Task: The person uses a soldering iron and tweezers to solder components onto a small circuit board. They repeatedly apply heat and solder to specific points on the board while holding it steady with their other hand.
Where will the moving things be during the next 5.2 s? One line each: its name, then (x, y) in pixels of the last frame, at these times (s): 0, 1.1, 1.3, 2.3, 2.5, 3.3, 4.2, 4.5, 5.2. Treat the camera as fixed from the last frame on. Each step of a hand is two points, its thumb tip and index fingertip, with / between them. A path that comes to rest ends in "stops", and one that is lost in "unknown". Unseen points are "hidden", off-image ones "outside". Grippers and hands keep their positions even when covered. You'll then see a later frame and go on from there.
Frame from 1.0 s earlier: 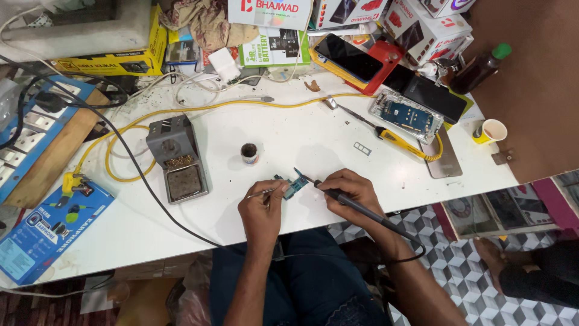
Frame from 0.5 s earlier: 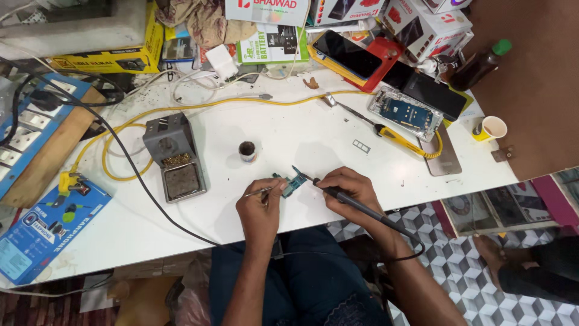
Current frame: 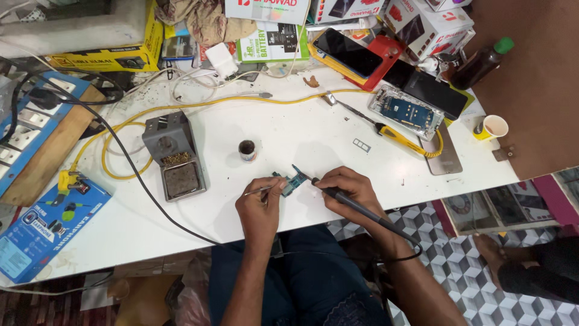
dark grey soldering iron: (354, 204) (353, 204) (352, 204) (353, 204) (353, 204) (357, 193) (309, 170) (301, 155) (282, 148)
metal tweezers: (261, 189) (259, 190) (259, 190) (259, 190) (259, 190) (257, 190) (210, 169) (214, 167) (218, 169)
left hand: (282, 181)/(279, 181) (281, 181)/(278, 181) (281, 181)/(278, 181) (281, 181)/(278, 181) (281, 181)/(278, 181) (281, 183)/(277, 182) (219, 163)/(216, 159) (224, 159)/(222, 156) (231, 159)/(228, 157)
right hand: (325, 197)/(318, 185) (324, 197)/(318, 185) (324, 197)/(317, 186) (324, 198)/(317, 186) (324, 198)/(317, 186) (328, 187)/(328, 177) (280, 166)/(278, 159) (269, 158)/(266, 149) (259, 152)/(259, 153)

